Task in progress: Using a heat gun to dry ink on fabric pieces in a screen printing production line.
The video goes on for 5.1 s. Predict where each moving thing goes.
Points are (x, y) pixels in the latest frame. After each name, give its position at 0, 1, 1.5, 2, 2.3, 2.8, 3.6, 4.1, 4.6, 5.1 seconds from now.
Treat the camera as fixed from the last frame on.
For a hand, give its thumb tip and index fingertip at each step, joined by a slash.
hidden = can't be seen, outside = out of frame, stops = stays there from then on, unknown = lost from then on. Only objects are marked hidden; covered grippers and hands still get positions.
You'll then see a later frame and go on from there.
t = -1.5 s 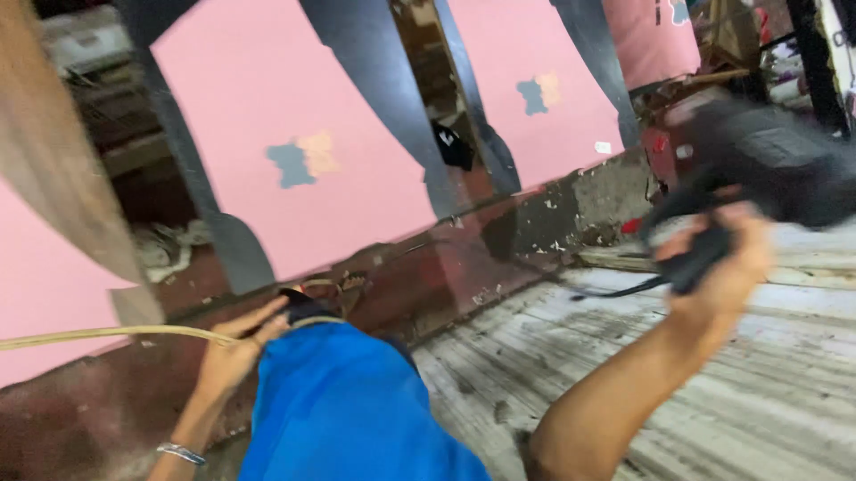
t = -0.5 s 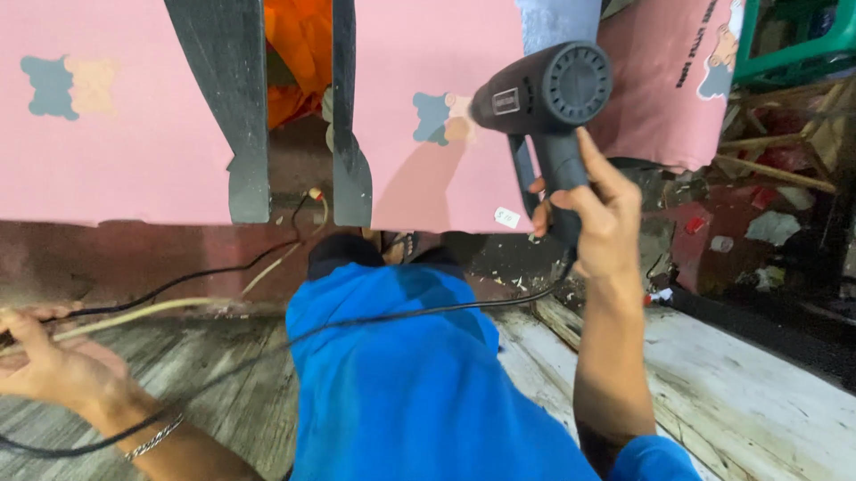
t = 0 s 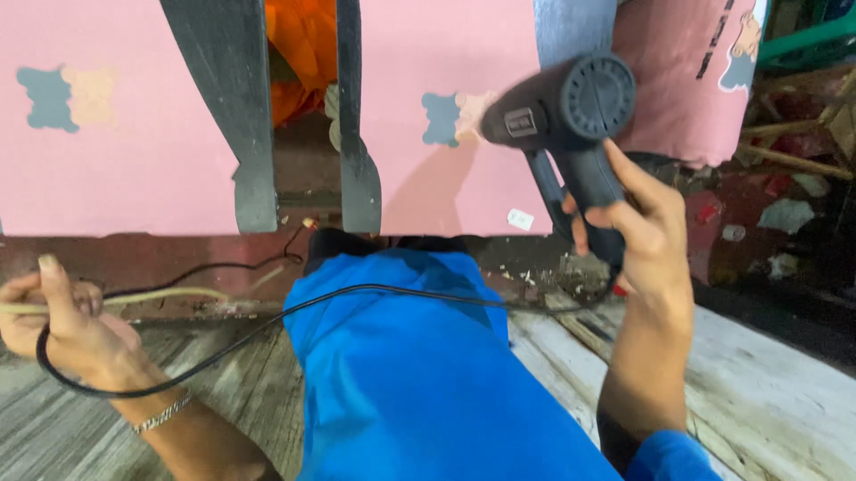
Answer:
black heat gun: (568, 123) (567, 116) (560, 84) (588, 110) (606, 102) (601, 96) (600, 128) (604, 177) (581, 164) (588, 154)
yellowish extension cord: (100, 302) (75, 288) (77, 272) (72, 255) (79, 249) (76, 242) (86, 236) (92, 241) (100, 238) (100, 243)
left hand: (44, 262)/(46, 284) (98, 237)/(92, 257) (114, 227)/(109, 246) (119, 210)/(112, 227) (124, 205)/(117, 223) (121, 198)/(115, 218) (127, 195)/(120, 213) (134, 195)/(128, 214) (140, 197)/(132, 212) (140, 200)/(132, 217)
right hand: (590, 206)/(590, 129) (588, 203)/(592, 117) (579, 178)/(592, 95) (597, 198)/(610, 116) (605, 189)/(629, 113) (606, 190)/(621, 112) (607, 223)/(625, 146) (614, 263)/(630, 188) (596, 260)/(612, 183) (597, 251)/(620, 174)

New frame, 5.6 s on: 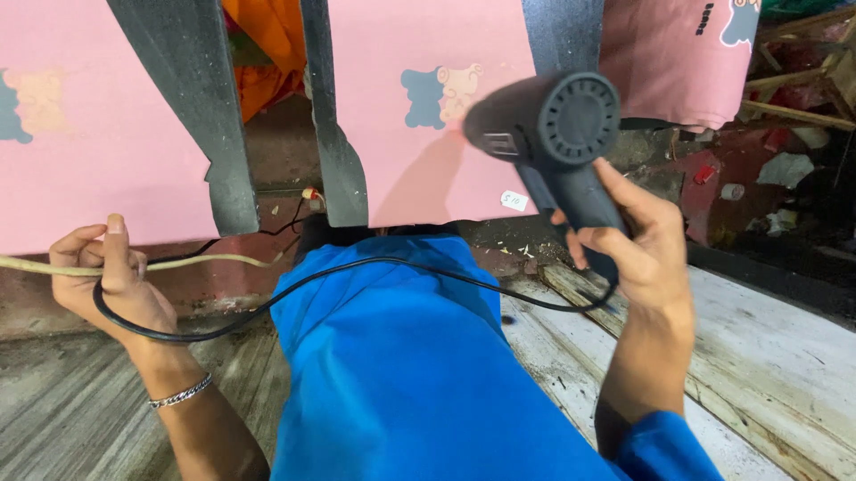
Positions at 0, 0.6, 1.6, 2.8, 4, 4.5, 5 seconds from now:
black heat gun: (551, 140) (547, 101) (564, 97) (606, 135) (389, 96) (162, 78) (116, 73)
yellowish extension cord: (75, 270) (76, 275) (86, 276) (95, 280) (10, 390) outside outside
left hand: (112, 221)/(104, 239) (116, 225)/(110, 242) (122, 226)/(117, 240) (131, 229)/(129, 246) outside outside outside
right hand: (580, 231)/(589, 146) (567, 208)/(583, 120) (594, 195)/(598, 108) (624, 230)/(646, 147) (441, 257)/(422, 118) (243, 230)/(206, 88) (193, 237)/(175, 91)

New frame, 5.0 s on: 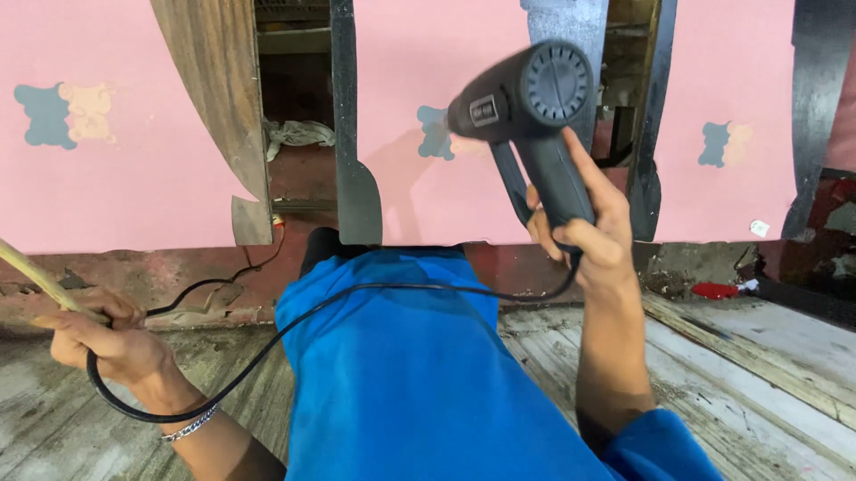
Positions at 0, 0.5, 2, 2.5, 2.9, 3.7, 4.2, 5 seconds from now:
black heat gun: (530, 114) (555, 110) (528, 165) (556, 143) (547, 177) (604, 167) (589, 99) (560, 162)
yellowish extension cord: (48, 285) (60, 273) (74, 238) (78, 234) (82, 228) (84, 220) (81, 225) (91, 209)
left hand: (59, 320)/(122, 327) (67, 306)/(123, 311) (73, 266)/(145, 288) (78, 263)/(146, 282) (81, 251)/(143, 269) (89, 250)/(153, 270) (93, 262)/(160, 280) (100, 245)/(166, 267)
right hand: (560, 238)/(569, 128) (569, 243)/(586, 131) (567, 287)/(576, 179) (570, 280)/(588, 170) (573, 302)/(590, 196) (599, 287)/(633, 188) (588, 229)/(618, 122) (582, 286)/(599, 182)

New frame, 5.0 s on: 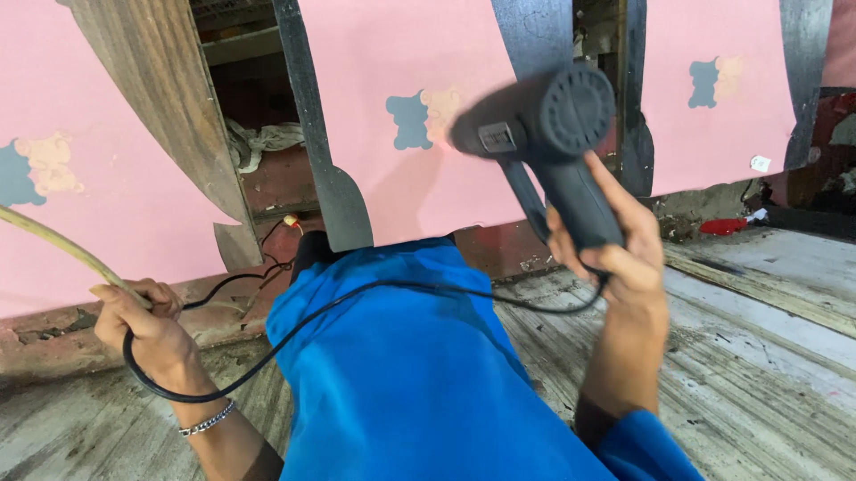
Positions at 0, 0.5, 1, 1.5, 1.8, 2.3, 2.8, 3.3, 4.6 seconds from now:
black heat gun: (546, 134) (502, 97) (418, 82) (168, 115) (163, 125) (125, 112) (224, 134) (291, 74) hidden
yellowish extension cord: (83, 257) (59, 317) outside outside outside outside outside outside outside
left hand: (99, 291)/(170, 299) (60, 346)/(144, 350) outside/(19, 454) outside outside outside outside outside outside
right hand: (585, 258)/(590, 148) (553, 223)/(552, 111) (496, 210)/(456, 99) (272, 238)/(213, 112) (261, 254)/(201, 131) (220, 252)/(174, 120) (290, 265)/(277, 131) (356, 196)/(347, 88) unknown

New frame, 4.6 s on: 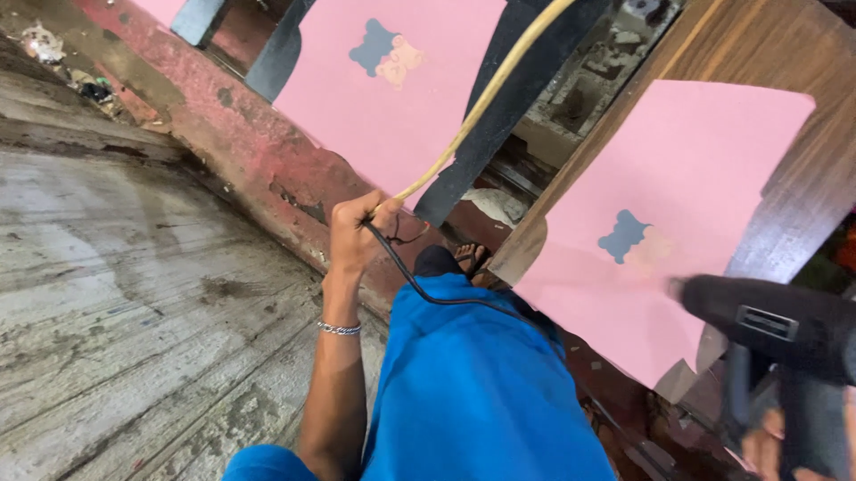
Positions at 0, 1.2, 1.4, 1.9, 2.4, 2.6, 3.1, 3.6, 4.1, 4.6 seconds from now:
black heat gun: hidden (746, 292) (751, 314) (760, 297) (784, 325) (738, 327) (756, 352) (715, 351) (735, 363) (701, 268)
yellowish extension cord: (448, 154) (348, 123) (342, 121) (347, 122) (347, 115) (350, 119) (350, 120) (337, 126) (341, 140) (300, 157)
left hand: (399, 203)/(373, 231) (317, 167)/(326, 200) (314, 168)/(323, 200) (319, 166)/(324, 199) (320, 160)/(325, 194) (325, 163)/(328, 196) (322, 163)/(327, 197) (315, 163)/(320, 199) (322, 175)/(323, 210) (281, 192)/(295, 228)

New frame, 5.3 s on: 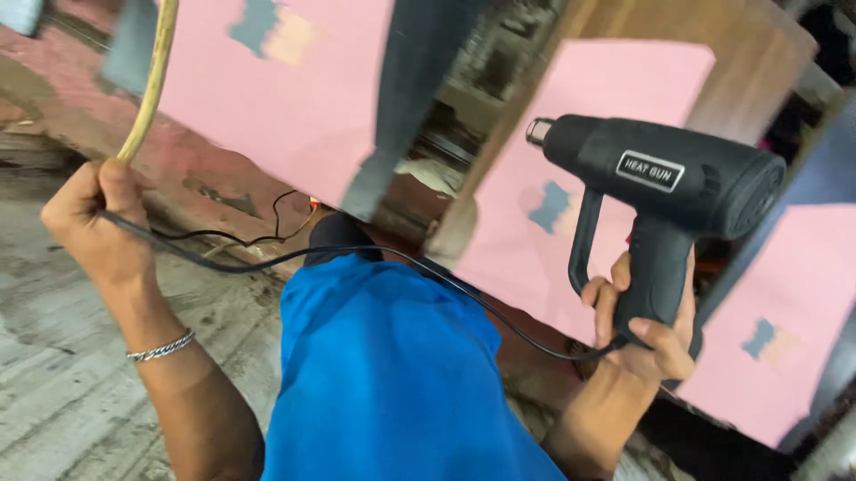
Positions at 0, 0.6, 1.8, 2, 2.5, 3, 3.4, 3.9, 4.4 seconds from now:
black heat gun: (666, 194) (638, 194) (669, 190) (643, 187) (639, 231) (662, 181) (677, 209) (606, 217) (639, 235)
yellowish extension cord: (147, 107) (196, 52) (205, 70) (206, 72) (217, 48) (255, 31) stops
left hand: (111, 154)/(145, 191) (150, 108)/(185, 148) unknown
right hand: (639, 322)/(658, 235) (624, 325)/(674, 219) (604, 308)/(687, 222) (589, 317)/(665, 228) (597, 353)/(668, 262) (595, 314)/(677, 221) (618, 332)/(698, 241) (577, 352)/(645, 253) (582, 360)/(660, 272)

